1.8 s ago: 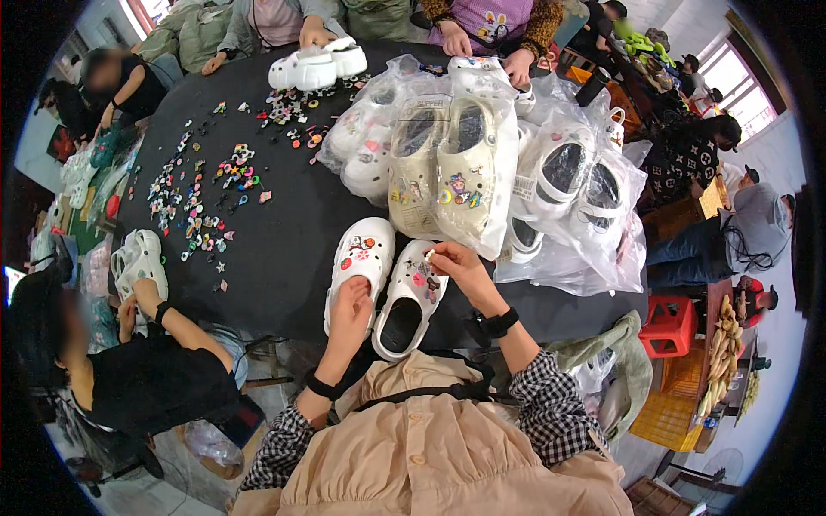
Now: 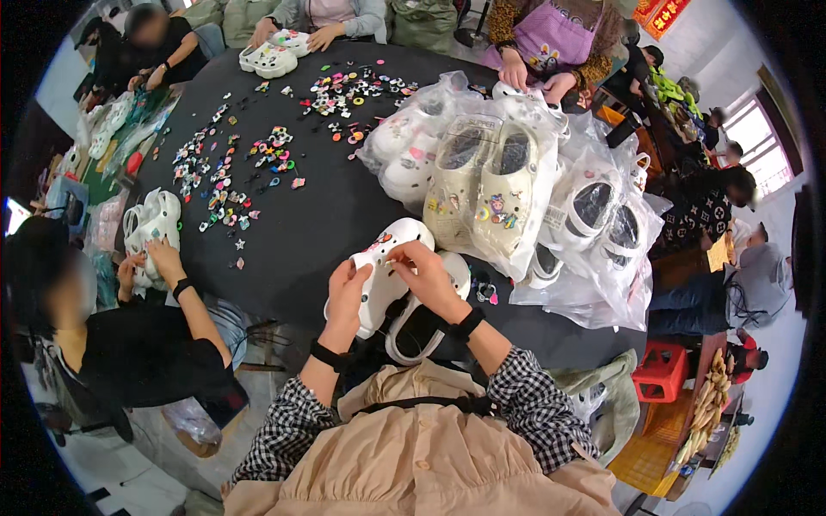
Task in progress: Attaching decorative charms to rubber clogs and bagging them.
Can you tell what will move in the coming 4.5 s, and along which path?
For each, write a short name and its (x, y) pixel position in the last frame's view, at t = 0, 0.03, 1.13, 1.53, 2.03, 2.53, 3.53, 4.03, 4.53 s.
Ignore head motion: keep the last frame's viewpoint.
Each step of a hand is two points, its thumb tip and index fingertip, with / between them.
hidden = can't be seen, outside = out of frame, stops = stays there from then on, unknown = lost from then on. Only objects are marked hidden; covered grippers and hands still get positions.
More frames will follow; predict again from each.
white clog with red and orange charms: (383, 271) (382, 270) (378, 273) (379, 279) (380, 280) (374, 267) (346, 255) stops
white clog with pink and brown charms: (427, 310) (427, 310) (427, 310) (427, 310) (427, 310) (427, 310) (427, 307) (397, 296) (397, 299)
left hand: (370, 267)/(371, 261) (370, 268)/(371, 261) (381, 269)/(379, 257) (382, 270)/(378, 256) (378, 272)/(378, 260) (368, 281)/(368, 271) (408, 328)/(413, 310) (421, 309)/(426, 293) (424, 307)/(427, 308)
right hand: (395, 267)/(393, 260) (394, 265)/(392, 259) (392, 262)/(386, 245) (394, 265)/(381, 243) (388, 261)/(382, 244) (422, 247)/(417, 236) (449, 279)/(438, 268) (442, 278)/(446, 274) (443, 299)/(448, 294)

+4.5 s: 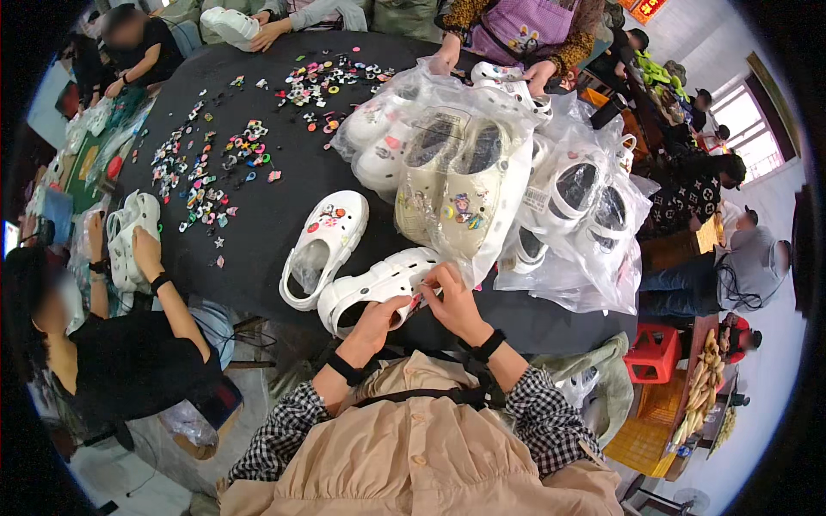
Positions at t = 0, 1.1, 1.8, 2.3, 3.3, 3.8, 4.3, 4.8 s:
left hand: (406, 297)/(410, 297) (397, 293)/(406, 291) (393, 297)/(403, 288) (396, 284)/(408, 287) (394, 292)/(399, 288) (396, 294)/(397, 290) (397, 296)/(400, 290) (402, 297)/(402, 300)
right hand: (425, 287)/(430, 282) (426, 284)/(431, 296) (419, 284)/(422, 285) (409, 280)/(416, 277) (406, 279)/(406, 273) (412, 276)/(412, 272) (411, 280)/(412, 275) (414, 291)/(414, 284)

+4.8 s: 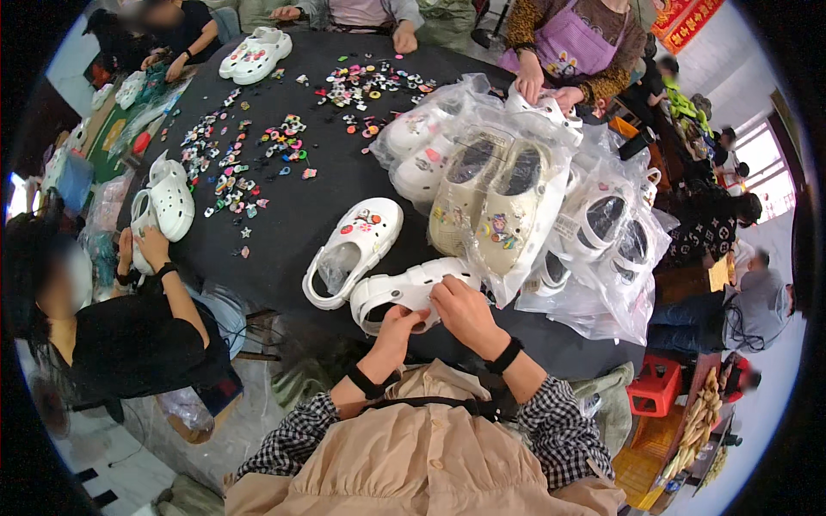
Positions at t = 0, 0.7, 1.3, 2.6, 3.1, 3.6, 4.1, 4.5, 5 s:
left hand: (427, 308)/(426, 311) (426, 313)/(429, 313) (425, 321)/(429, 306) (420, 329)/(423, 322) (421, 316)/(427, 314) (422, 314)/(425, 309) (422, 316)/(426, 316) (419, 319)/(422, 318) (418, 331)/(423, 324)
right hand: (440, 303)/(441, 296) (436, 315)/(438, 307) (434, 306)/(436, 271) (426, 323)/(427, 277) (429, 323)/(429, 277) (435, 318)/(429, 276) (431, 320)/(428, 275) (429, 321)/(429, 277) (433, 329)/(431, 284)

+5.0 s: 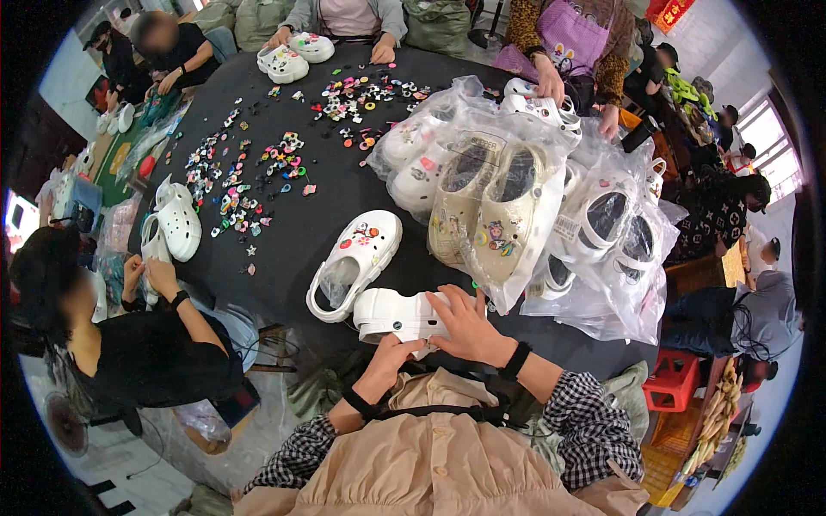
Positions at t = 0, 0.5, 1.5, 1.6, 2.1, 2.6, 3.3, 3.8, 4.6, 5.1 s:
white clog with red and orange charms: (355, 263) (355, 263) (355, 263) (355, 263) (355, 263) (355, 263) (351, 257) (281, 237) stops
white clog with pink and brown charms: (410, 319) (413, 317) (391, 301) (389, 300) (395, 292) (393, 296) (383, 294) (325, 260) (318, 251) (322, 249)
beige clog with colorful charms: (460, 203) (460, 203) (460, 203) (460, 203) (460, 203) (460, 203) (460, 203) (460, 203) (460, 204) (460, 239)
translucent plastic slipper bag: (493, 210) (493, 210) (493, 210) (493, 210) (493, 210) (493, 210) (493, 210) (493, 210) (494, 210) (496, 227)
left hand: (423, 341)/(428, 334) (418, 340)/(424, 332) (367, 309)/(385, 305) (371, 315)/(381, 303) (399, 317)/(396, 297) (358, 304)/(345, 279) (352, 289)/(343, 279) (292, 268)/(283, 260) (291, 264)/(279, 254) (303, 252)/(290, 231)
right hand: (437, 339)/(432, 294) (430, 336)/(423, 293) (450, 331)/(454, 301) (443, 333)/(447, 305) (418, 331)/(432, 294) (419, 344)/(429, 297) (487, 328)/(489, 305) (535, 288)/(525, 283) (510, 265)/(525, 259) (523, 299)/(544, 264)

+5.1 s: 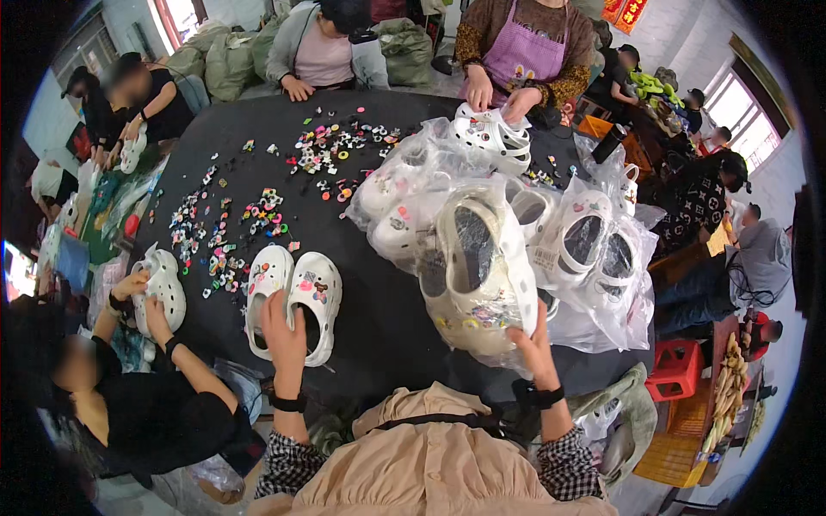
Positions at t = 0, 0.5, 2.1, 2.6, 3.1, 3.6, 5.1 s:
beige clog with colorful charms: (488, 267) (462, 329) (423, 289) (385, 282) (408, 316) stops
beige clog with colorful charms: (445, 281) (446, 356) (485, 318) (435, 308) (446, 305) stops
translucent plastic slipper bag: (478, 271) (455, 329) (518, 259) (602, 249) (613, 248) (608, 263) (500, 268)
left hand: (296, 312)/(281, 292) (389, 319)/(388, 299) (356, 329)/(372, 327) (347, 341)/(363, 337) (367, 349)/(393, 353) (376, 362)/(403, 371) (347, 376)/(349, 367)
right hand: (512, 332)/(528, 295) (521, 334)/(518, 294) (650, 244)/(652, 229) (734, 225)/(741, 210) (694, 277)/(702, 255) (680, 306)/(695, 288) (506, 342)/(514, 320)

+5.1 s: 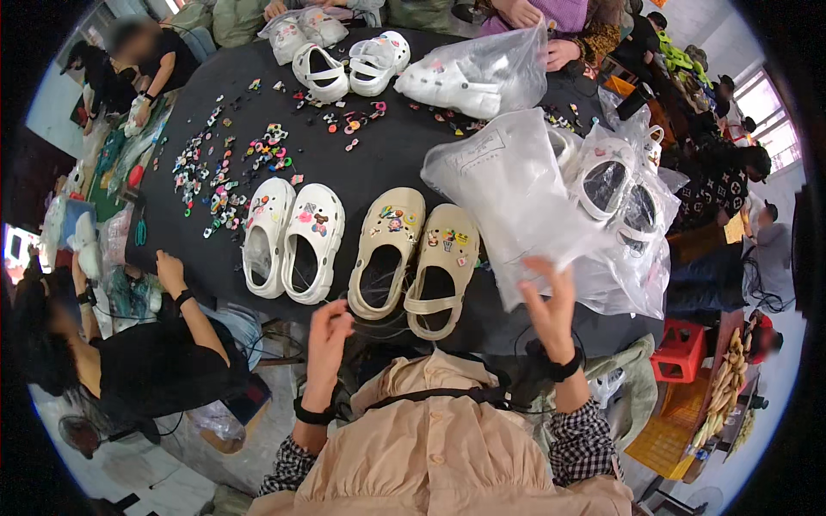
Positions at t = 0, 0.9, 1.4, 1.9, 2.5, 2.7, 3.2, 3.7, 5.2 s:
translucent plastic slipper bag: (516, 200) (500, 296) (569, 281) (531, 255) (529, 282) (528, 263) (459, 252) (468, 241) (458, 267)
left hand: (344, 314)/(348, 306) (467, 341)/(483, 270) (441, 319)/(434, 228) (298, 243)/(371, 191) (360, 276)/(388, 228) (381, 276)/(385, 221) (346, 258)/(308, 192) (358, 303)/(369, 248) (408, 294)/(425, 280)
right hand: (517, 288)/(527, 264) (580, 321)/(586, 276) (636, 322)/(613, 295) (647, 282)/(631, 249) (632, 306)/(638, 270) (637, 306)/(642, 264) (572, 292)/(599, 227) (615, 256)/(623, 240) (531, 192)/(535, 177)

